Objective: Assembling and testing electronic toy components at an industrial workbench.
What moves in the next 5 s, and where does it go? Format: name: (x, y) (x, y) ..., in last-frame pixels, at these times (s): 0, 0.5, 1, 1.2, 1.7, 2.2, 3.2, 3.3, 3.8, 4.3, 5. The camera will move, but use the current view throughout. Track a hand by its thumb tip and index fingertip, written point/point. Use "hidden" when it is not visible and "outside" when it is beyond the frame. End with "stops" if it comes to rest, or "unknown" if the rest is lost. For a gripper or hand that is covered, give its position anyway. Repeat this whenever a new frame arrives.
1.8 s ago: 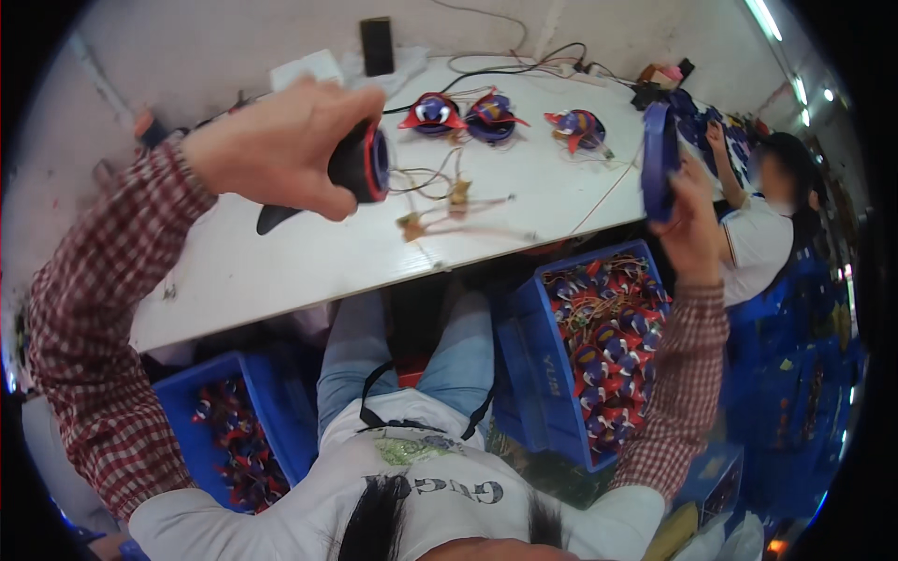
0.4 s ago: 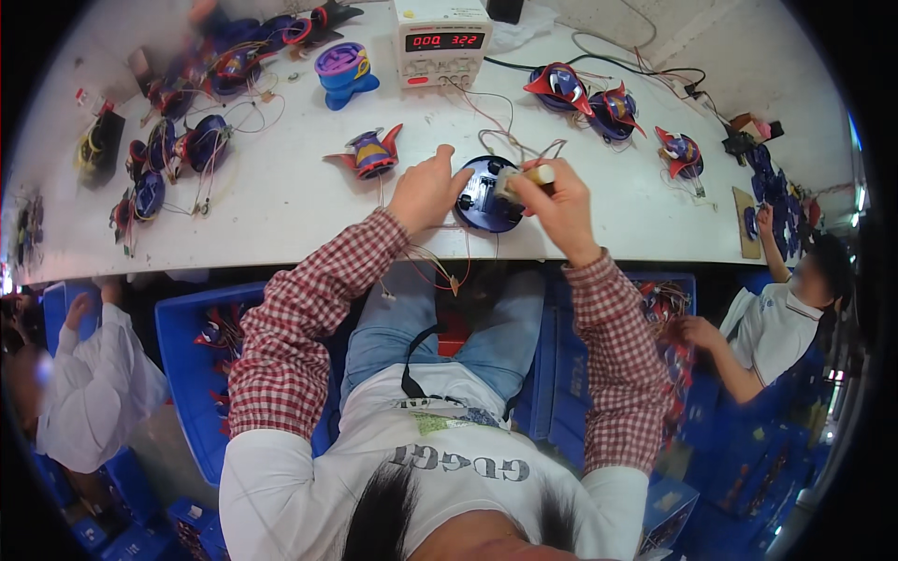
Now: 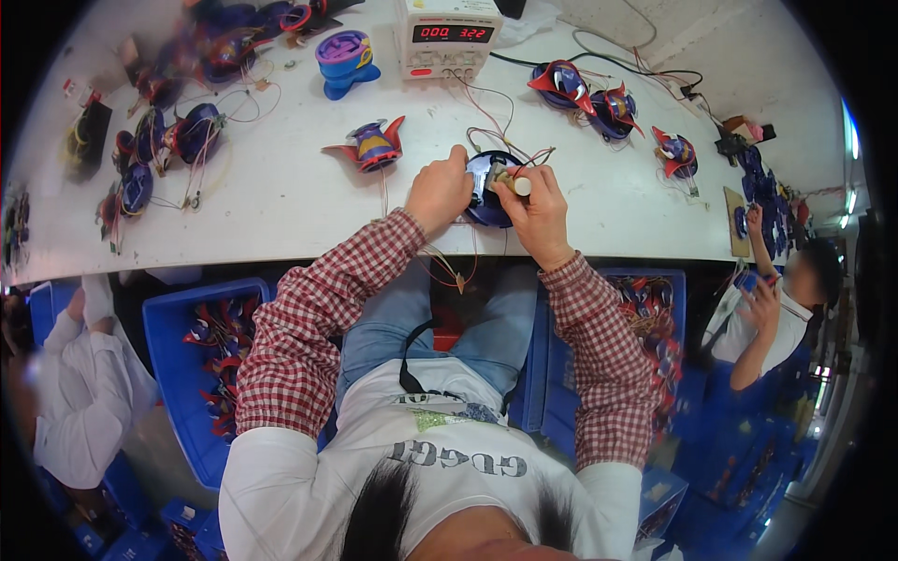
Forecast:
wire harness with small circuit boards: (446, 268) (446, 268) (446, 268) (431, 248) (419, 252) (420, 254) (425, 242) (425, 242) (420, 242) (404, 242) (383, 244)
left hand: (466, 174)/(457, 163) (466, 173)/(460, 163) (425, 316)/(424, 310) (406, 329)/(406, 326) (364, 297)/(357, 283) (376, 229)/(380, 214) (376, 220)/(384, 210) (376, 220)/(384, 210) (380, 224)/(387, 207) (384, 282)/(379, 264) (412, 292)/(410, 301)
right hand: (500, 187)/(511, 173) (495, 191)/(505, 175) (500, 301)/(500, 287) (472, 278)/(460, 263) (458, 285)/(448, 277) (467, 285)/(456, 282) (455, 275)/(443, 271) (453, 276)/(440, 272) (440, 277)/(429, 273) (441, 275)/(435, 266) (428, 303)/(426, 296)

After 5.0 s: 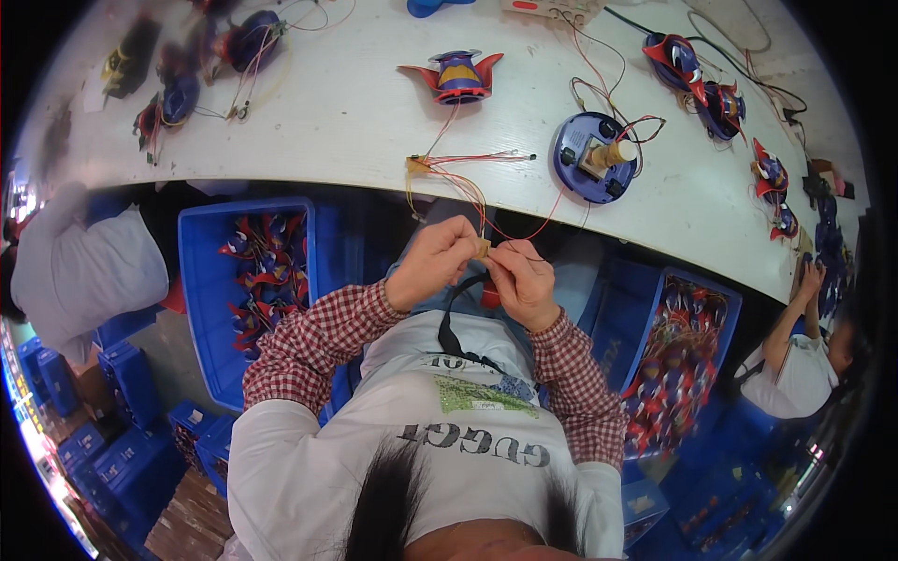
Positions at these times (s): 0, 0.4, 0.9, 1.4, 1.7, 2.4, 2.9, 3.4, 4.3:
wire harness with small circuit boards: (457, 189) (457, 190) (402, 166) (390, 167) (393, 168) (401, 185) (425, 185) (435, 185) (443, 187)
left hand: (474, 245)/(471, 254) (483, 250)/(479, 259) (492, 236)/(489, 234) (422, 240)/(400, 218) (437, 219)/(421, 190) (431, 251)/(436, 237) (467, 236)/(472, 225) (463, 238)/(468, 234) (466, 242)/(471, 242)
right hand: (490, 261)/(490, 252) (496, 253)/(496, 242) (434, 171)/(421, 143) (424, 160)/(429, 154) (430, 154)/(428, 151) (433, 150)/(429, 139) (491, 286)/(486, 267) (480, 253)/(481, 243) (477, 265)/(478, 257)

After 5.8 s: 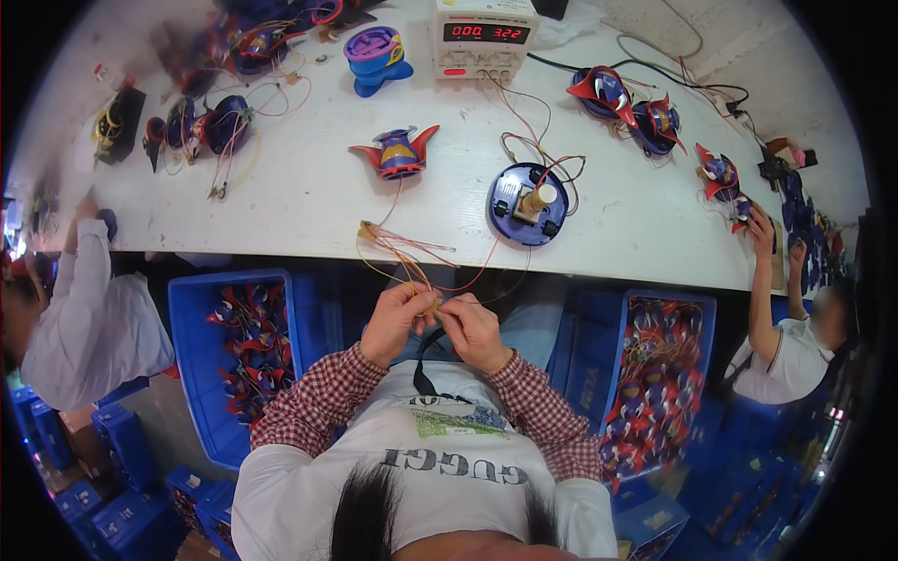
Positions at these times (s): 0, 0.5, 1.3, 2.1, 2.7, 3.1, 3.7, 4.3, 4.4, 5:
purple horned toy figure with red cape: (397, 153) (397, 153) (397, 153) (408, 149) (432, 142) (523, 173) (297, 169) (152, 160) stops
round blue toy base: (528, 205) (528, 205) (528, 196) (529, 196) (529, 196) (526, 219) (361, 179) (165, 179) (164, 177) hidden
wired test plug with cream handle: (536, 201) (536, 201) (584, 210) (613, 215) stops
wire harness with small circuit boards: (400, 255) (399, 256) (399, 256) (375, 237) (454, 257) hidden hidden hidden hidden hidden
left hand: (432, 297)/(435, 295) (407, 327)/(397, 302) (527, 236)/(510, 165) (419, 159)/(374, 134) (444, 171)/(443, 142) (528, 202)/(519, 178) (339, 203)/(332, 157) (171, 195)/(159, 182) (163, 196)/(150, 188) (576, 128)/(581, 85)
right hand: (444, 316)/(443, 308) (528, 296)/(538, 267) (582, 203)/(589, 199) (392, 236)/(395, 215) (465, 218)/(463, 209) (549, 184)/(556, 165) (445, 176)/(449, 141) (507, 302)/(509, 283) (546, 289)/(546, 270) (640, 90)/(637, 91)

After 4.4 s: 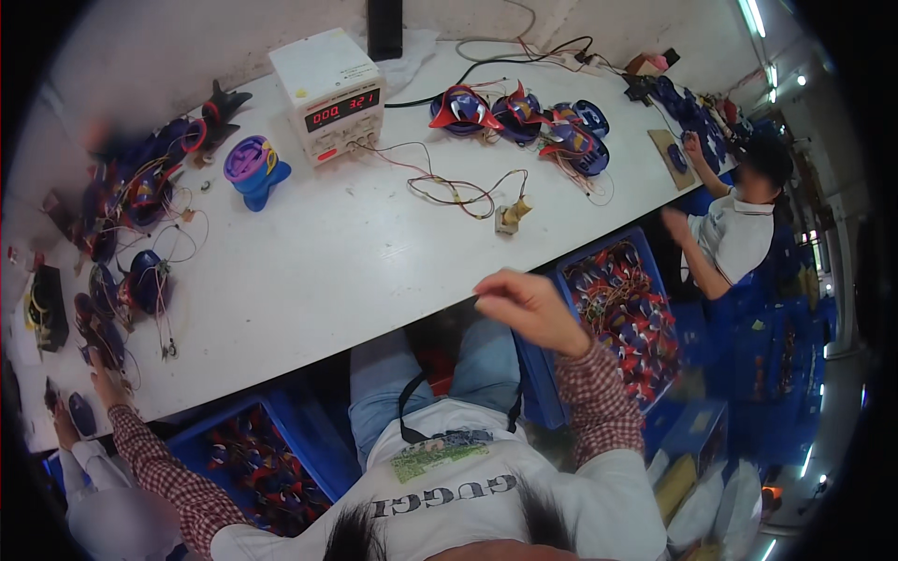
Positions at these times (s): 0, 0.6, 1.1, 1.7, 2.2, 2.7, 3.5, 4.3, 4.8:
purple horned toy figure with red cape: (464, 108) (464, 108) (462, 110) (474, 42) (333, 62) (247, 346) (279, 217) (293, 266) (293, 266)
round blue toy base: hidden (473, 119) (476, 103) (529, 68) (610, 106) (424, 239) (437, 247) stops
wire harness with green circuit board: hidden hidden hidden hidden hidden (303, 361) (326, 321) stops
left hand: (115, 367)/(101, 364) (450, 160)/(439, 119) (472, 119)/(439, 91) (482, 68)/(451, 19) (308, 156)/(354, 8) (239, 357)/(242, 301) (300, 248)/(313, 236) (369, 212)/(349, 207) (258, 363)/(245, 349)
right hand: (486, 308)/(478, 293) (492, 91)/(490, 91) (456, 101)/(457, 99) (523, 48)/(520, 46) (585, 46)/(558, 32) (460, 216)/(454, 221) (414, 224)/(402, 225) (510, 195)/(511, 191) (514, 195)/(512, 192)

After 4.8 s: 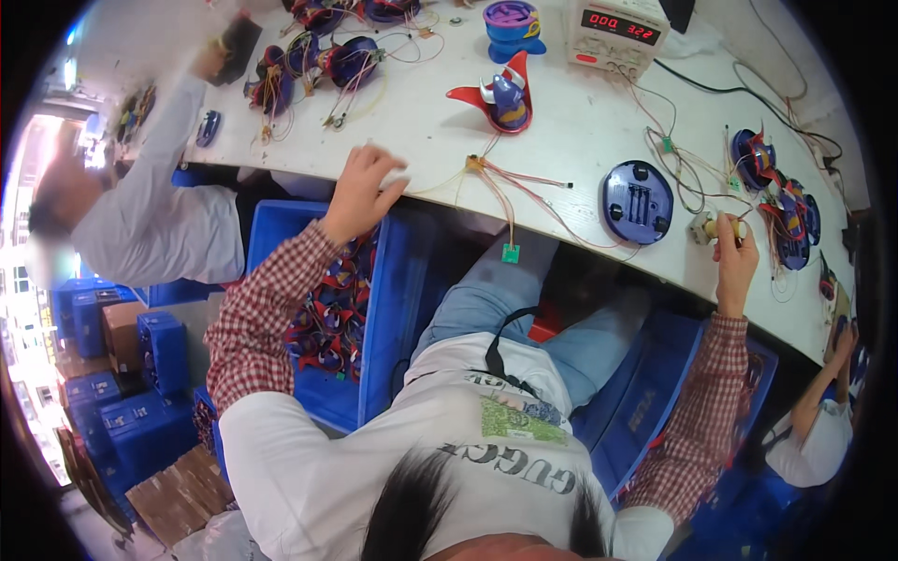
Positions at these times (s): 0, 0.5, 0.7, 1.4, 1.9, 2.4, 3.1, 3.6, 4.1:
purple horned toy figure with red cape: (505, 98) (498, 98) (514, 93) (590, 75) (731, 32) hidden (780, 36) (727, 34) (725, 51)
round blue toy base: (637, 202) (637, 202) (637, 202) (637, 202) (650, 152) (674, 118) (723, 46) (715, 61) (721, 66)
wire harness with green circuit board: (497, 185) (497, 185) (490, 158) (631, 143) (715, 102) (770, 64) (767, 77) (769, 93) (770, 105)
left hand: (408, 180)/(405, 161) (506, 138)/(474, 86) (516, 125)/(493, 83) (581, 94)/(591, 75) (683, 101)/(669, 59) (674, 158)/(671, 105) (732, 66)/(722, 53) (716, 79)/(713, 69) (751, 147)/(740, 127)
right hand: (719, 219)/(718, 217) (563, 225)/(572, 192) (481, 180)/(486, 161) (638, 96)/(623, 94) (744, 33)/(727, 30) unknown

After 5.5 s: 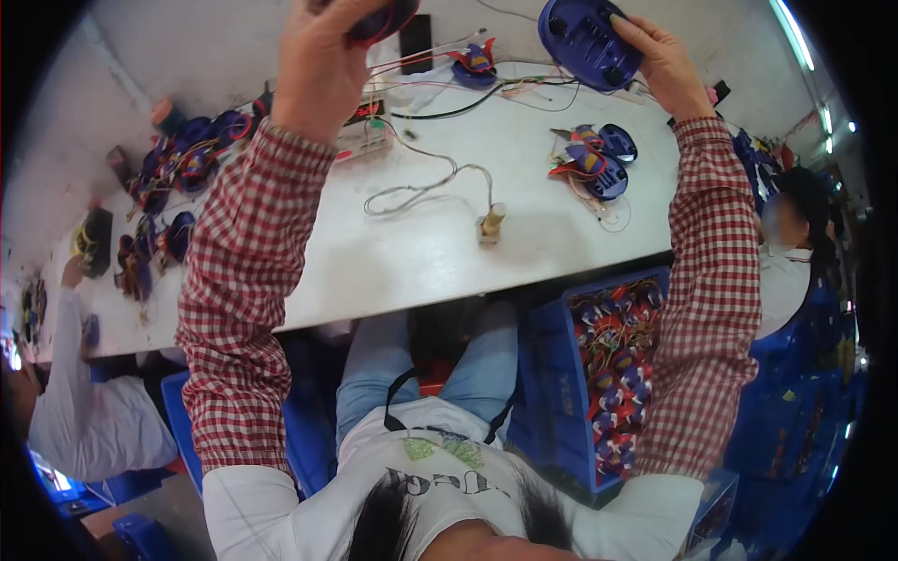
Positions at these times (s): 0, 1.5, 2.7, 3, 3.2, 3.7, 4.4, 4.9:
wired test plug with cream handle: (491, 224) hidden (409, 227) (408, 241) (411, 230) (388, 240) stops
purple horned toy figure with red cape: (376, 17) (281, 239) (273, 239) stops
round blue toy base: (589, 41) (397, 243) (396, 242) (397, 241) (400, 240) (391, 245) stops
wire harness with green circuit board: (386, 112) (292, 313) (282, 299) (282, 299) (282, 299) (282, 299) (300, 301) (300, 300)
left hand: (383, 2)/outside (298, 253)/(269, 235) (377, 236)/(371, 227) (378, 236)/(375, 227) (380, 231)/(376, 221) (241, 310)/(236, 298) (265, 341)/(254, 324) (258, 335)/(254, 323)
right hand: (622, 18)/(609, 14) (415, 205)/(412, 193) (403, 234)/(407, 219) (402, 242)/(407, 233) (404, 239)/(408, 228) (392, 284)/(396, 261) (313, 294)/(316, 282) (321, 289)/(320, 280)

